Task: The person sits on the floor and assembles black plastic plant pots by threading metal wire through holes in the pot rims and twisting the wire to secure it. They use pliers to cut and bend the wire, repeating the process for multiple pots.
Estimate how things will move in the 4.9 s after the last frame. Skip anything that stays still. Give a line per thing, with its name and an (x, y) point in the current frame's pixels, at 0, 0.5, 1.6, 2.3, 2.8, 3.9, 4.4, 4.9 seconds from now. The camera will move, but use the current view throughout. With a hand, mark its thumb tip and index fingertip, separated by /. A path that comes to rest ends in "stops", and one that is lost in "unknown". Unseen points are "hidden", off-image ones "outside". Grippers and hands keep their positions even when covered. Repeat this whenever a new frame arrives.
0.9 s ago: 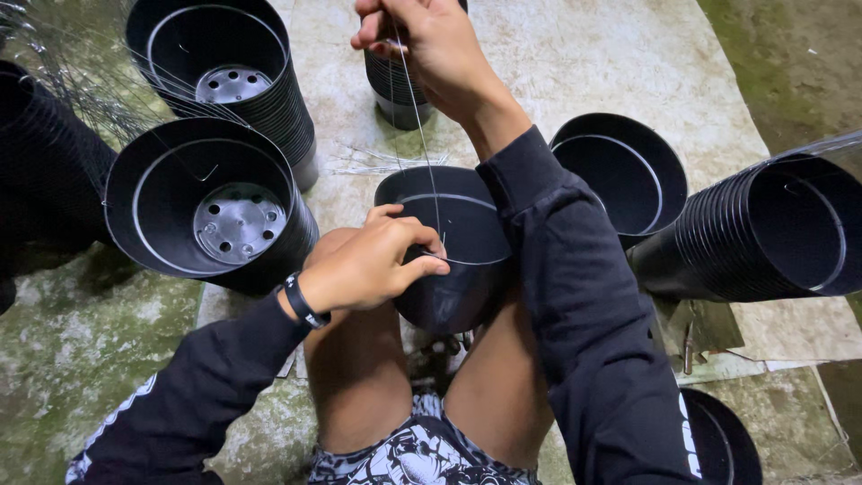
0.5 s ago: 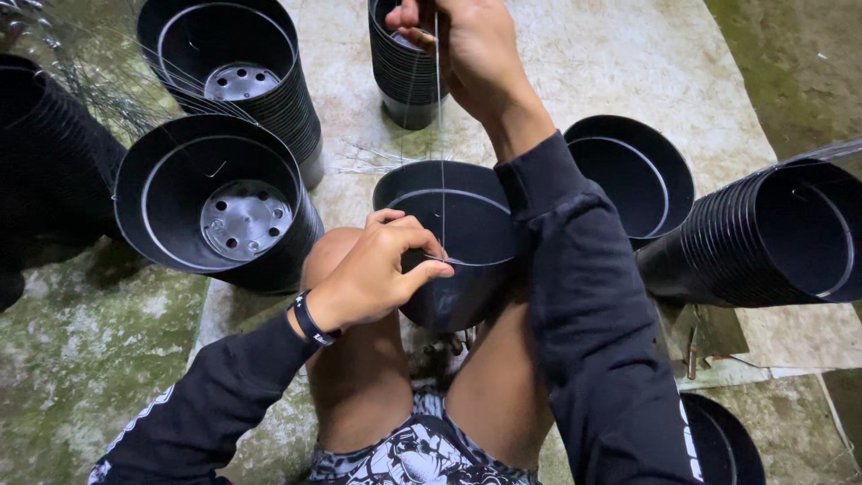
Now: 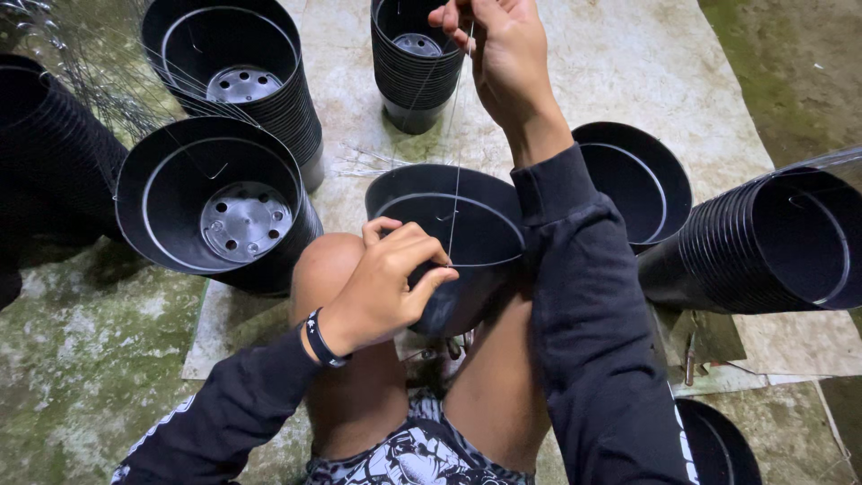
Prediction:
thin metal wire hanger: (462, 135) (434, 117) (444, 104) (444, 106) (439, 117) (427, 128) (419, 129) (426, 133)
left hand: (451, 276)/(441, 274) (448, 269)/(437, 265) (451, 258)/(444, 247) (446, 263)/(451, 260) (446, 252)/(443, 248) (450, 258)/(445, 255) (444, 261)/(440, 259) (448, 254)/(446, 253)
right hand: outside/(455, 5) (461, 75)/(450, 59) (452, 228)/(455, 235) (452, 222)/(456, 231) (434, 287)/(464, 259) (462, 265)/(461, 268) (458, 266)/(457, 259) (453, 277)/(458, 260)

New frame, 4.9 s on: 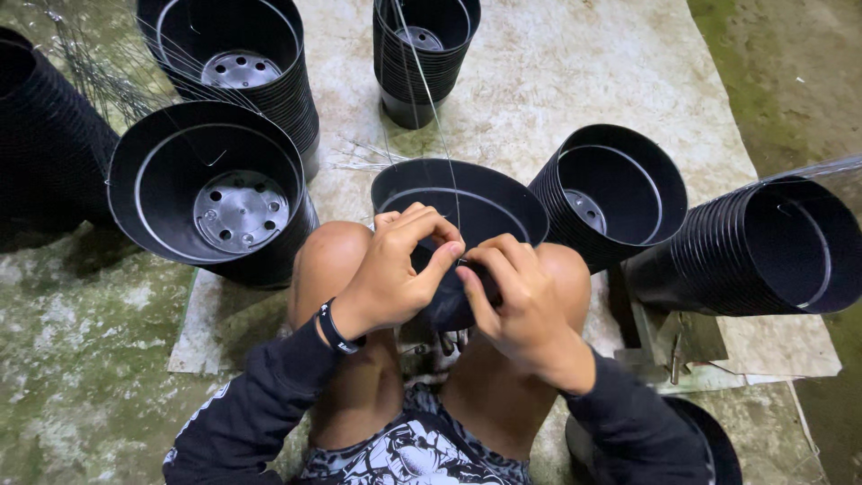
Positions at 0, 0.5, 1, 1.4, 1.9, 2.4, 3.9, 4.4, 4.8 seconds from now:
black plastic plant pot: (455, 240) (457, 238) (451, 246) (470, 293) (497, 293) (464, 250) stops
thin metal wire hanger: (439, 127) (440, 128) (443, 108) (451, 78) (491, 79) (545, 133) (532, 123) stops
left hand: (457, 249)/(454, 248) (456, 249)/(453, 250) (446, 217)/(445, 205) (372, 213)/(370, 174) (416, 285)/(394, 262) (470, 283)/(461, 268) (477, 272)/(474, 253) (488, 249)/(482, 247) (488, 251)/(482, 249)
right hand: (460, 272)/(467, 255) (460, 264)/(468, 257) (464, 237)/(473, 235) (573, 190)/(565, 211) (601, 174)/(594, 156) (503, 241)/(497, 237) (493, 220)/(492, 232) (479, 284)/(500, 253) (496, 277)/(498, 260)

